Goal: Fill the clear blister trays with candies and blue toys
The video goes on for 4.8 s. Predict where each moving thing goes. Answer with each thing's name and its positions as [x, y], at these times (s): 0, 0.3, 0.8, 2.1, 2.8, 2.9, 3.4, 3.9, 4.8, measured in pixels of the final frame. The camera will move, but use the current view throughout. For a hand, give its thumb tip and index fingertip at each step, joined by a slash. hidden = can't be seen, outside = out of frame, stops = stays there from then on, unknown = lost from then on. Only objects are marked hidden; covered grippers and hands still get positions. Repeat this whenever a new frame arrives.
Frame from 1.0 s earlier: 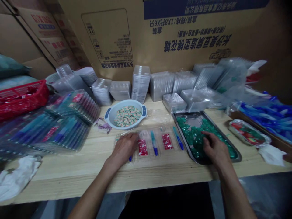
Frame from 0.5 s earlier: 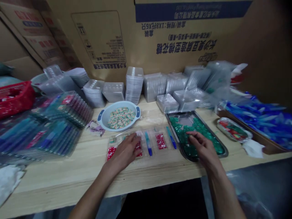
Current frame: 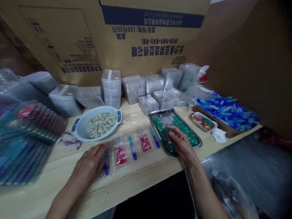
clear plastic blister lid: [97, 159] [107, 144] [143, 131] [148, 138] [146, 137] [144, 138] [130, 132] [136, 131] [138, 125]
green square candy: hidden hidden hidden [154, 134] [150, 131] [149, 132] [168, 127] [159, 134] [165, 127]
left hand: [102, 157]/[109, 146] [109, 144]/[113, 136] [142, 135]/[150, 131] [155, 136]/[155, 133] [150, 130]/[150, 133] [149, 129]/[149, 133] [131, 127]/[131, 130] [139, 134]/[136, 128] [141, 128]/[137, 121]
right hand: [169, 132]/[167, 127] [168, 130]/[166, 127] [170, 128]/[169, 121] [153, 134]/[156, 137] [152, 136]/[150, 130] [151, 135]/[148, 131] [166, 127]/[167, 130] [158, 136]/[158, 137] [164, 129]/[164, 129]

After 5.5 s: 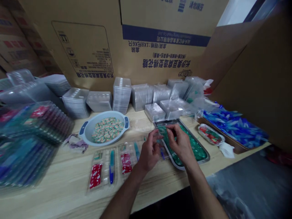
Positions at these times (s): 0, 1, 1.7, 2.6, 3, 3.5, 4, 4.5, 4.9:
clear plastic blister lid: [160, 141] [157, 139] [150, 135] [155, 138] [156, 138] [156, 137] [154, 136] [158, 136] [150, 133]
green square candy: [166, 128] [159, 131] [150, 127] [154, 130] [156, 129] [155, 128] [154, 126] [158, 128] [148, 125]
green square candy: hidden hidden [178, 134] [159, 135] [160, 139] [160, 140] [163, 133] [160, 132] [149, 130]
left hand: [161, 145]/[159, 131] [158, 142]/[157, 131] [152, 137]/[148, 129] [158, 139]/[159, 137] [156, 141]/[159, 140] [156, 140]/[159, 139] [153, 141]/[146, 124] [157, 144]/[154, 128] [152, 136]/[146, 127]
right hand: [168, 130]/[166, 130] [161, 132]/[158, 132] [180, 136]/[177, 133] [161, 139]/[158, 136] [163, 139]/[160, 137] [162, 138]/[162, 144] [163, 136]/[163, 136] [161, 135]/[161, 135] [173, 136]/[169, 136]

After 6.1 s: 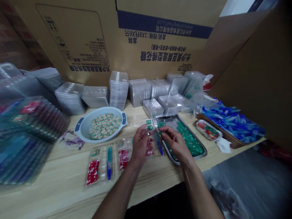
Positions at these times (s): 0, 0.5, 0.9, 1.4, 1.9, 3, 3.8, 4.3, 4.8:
green square candy: [160, 132] [156, 130] [156, 129] [157, 129] [152, 132] [146, 131] hidden hidden hidden
green square candy: hidden hidden hidden hidden hidden [169, 127] [155, 133] stops
left hand: [151, 133]/[147, 125] [150, 132]/[148, 124] [151, 133]/[148, 124] [151, 132]/[147, 124] [151, 133]/[147, 124] [150, 129]/[141, 125] [152, 133]/[154, 133] [152, 135]/[154, 135] [151, 133]/[152, 133]
right hand: [162, 133]/[160, 131] [158, 135]/[155, 132] [156, 134]/[155, 131] [159, 132]/[157, 131] [155, 134]/[151, 131] [172, 128]/[169, 125] [159, 136]/[153, 125] [156, 135]/[152, 130] [155, 132]/[153, 135]

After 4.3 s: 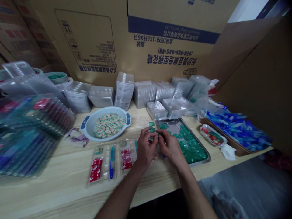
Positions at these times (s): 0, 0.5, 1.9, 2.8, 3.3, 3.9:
clear plastic blister lid: [151, 132] [150, 131] [147, 128] [149, 129] stops
green square candy: [151, 124] [149, 122] [142, 120] [144, 120] [147, 122] [149, 122]
green square candy: [152, 130] [150, 128] [145, 125] [146, 125] [149, 126] [150, 128]
green square candy: [158, 134] [158, 135] [153, 134] [151, 134] [154, 137] hidden
green square candy: hidden hidden hidden [180, 133] [171, 130] [158, 133]
left hand: [156, 136]/[158, 136] [155, 134]/[155, 134] [154, 131]/[138, 120] [151, 131]/[144, 122] [155, 133]/[155, 131] [157, 136]/[157, 134]
right hand: [160, 137]/[156, 132] [160, 133]/[157, 137] [156, 140]/[153, 134] [183, 132]/[179, 131] [173, 129]/[171, 132] [160, 134]/[159, 136]

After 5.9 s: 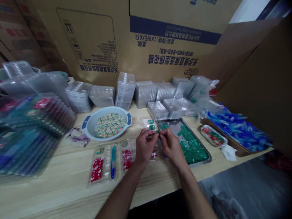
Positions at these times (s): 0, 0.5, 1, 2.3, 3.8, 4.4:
green square candy: [151, 122] [152, 122] [156, 123] [154, 123] [147, 117] [139, 117]
green square candy: [152, 127] [153, 127] [156, 128] [155, 128] [150, 122] [143, 122]
green square candy: hidden hidden hidden hidden [153, 128] [148, 126]
green square candy: [158, 133] [158, 134] [160, 134] [162, 136] [161, 139] [156, 134]
left hand: [157, 135]/[158, 135] [156, 136]/[157, 135] [157, 136]/[159, 137] [154, 136]/[158, 137] [152, 132]/[154, 126] [148, 130]/[146, 123]
right hand: [160, 135]/[160, 137] [160, 135]/[159, 137] [162, 135]/[161, 136] [167, 134]/[165, 136] [164, 140]/[163, 140] [163, 143]/[156, 133]

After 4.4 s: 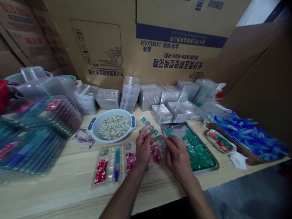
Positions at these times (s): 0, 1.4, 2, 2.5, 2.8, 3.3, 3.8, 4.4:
clear plastic blister lid: [152, 129] [161, 153] [95, 172] [88, 179] [93, 174] [93, 176] [94, 175] [82, 154]
blister tray with red candy and blue toy: [107, 165] [107, 165] [82, 185] [94, 179] [96, 175] [96, 177] [96, 175] [80, 156]
green square candy: [143, 120] [155, 137] [87, 156] [88, 162] [94, 158] [94, 158] [95, 158] [83, 145]
green square candy: [147, 124] [158, 145] [91, 164] [88, 169] [94, 164] [94, 165] [95, 165] hidden
green square candy: [151, 128] [162, 153] [95, 171] [88, 177] [93, 171] [93, 173] [95, 174] hidden
green square candy: [156, 133] [165, 162] [99, 179] [88, 186] [92, 180] [92, 182] [95, 182] hidden
green square candy: [160, 137] [168, 171] [102, 186] [88, 197] [91, 190] [91, 192] [96, 191] hidden
left hand: [152, 133]/[150, 126] [116, 187]/[118, 174] [55, 202]/[72, 181] [78, 172]/[77, 165] [81, 171]/[81, 161] [86, 177]/[85, 163] [93, 180]/[89, 167] [87, 160]/[84, 148]
right hand: [167, 147]/[160, 136] [171, 161]/[170, 154] [109, 183]/[105, 171] [104, 191]/[97, 178] [104, 192]/[97, 177] [106, 193]/[97, 181] [107, 191]/[99, 175] [123, 188]/[118, 172]

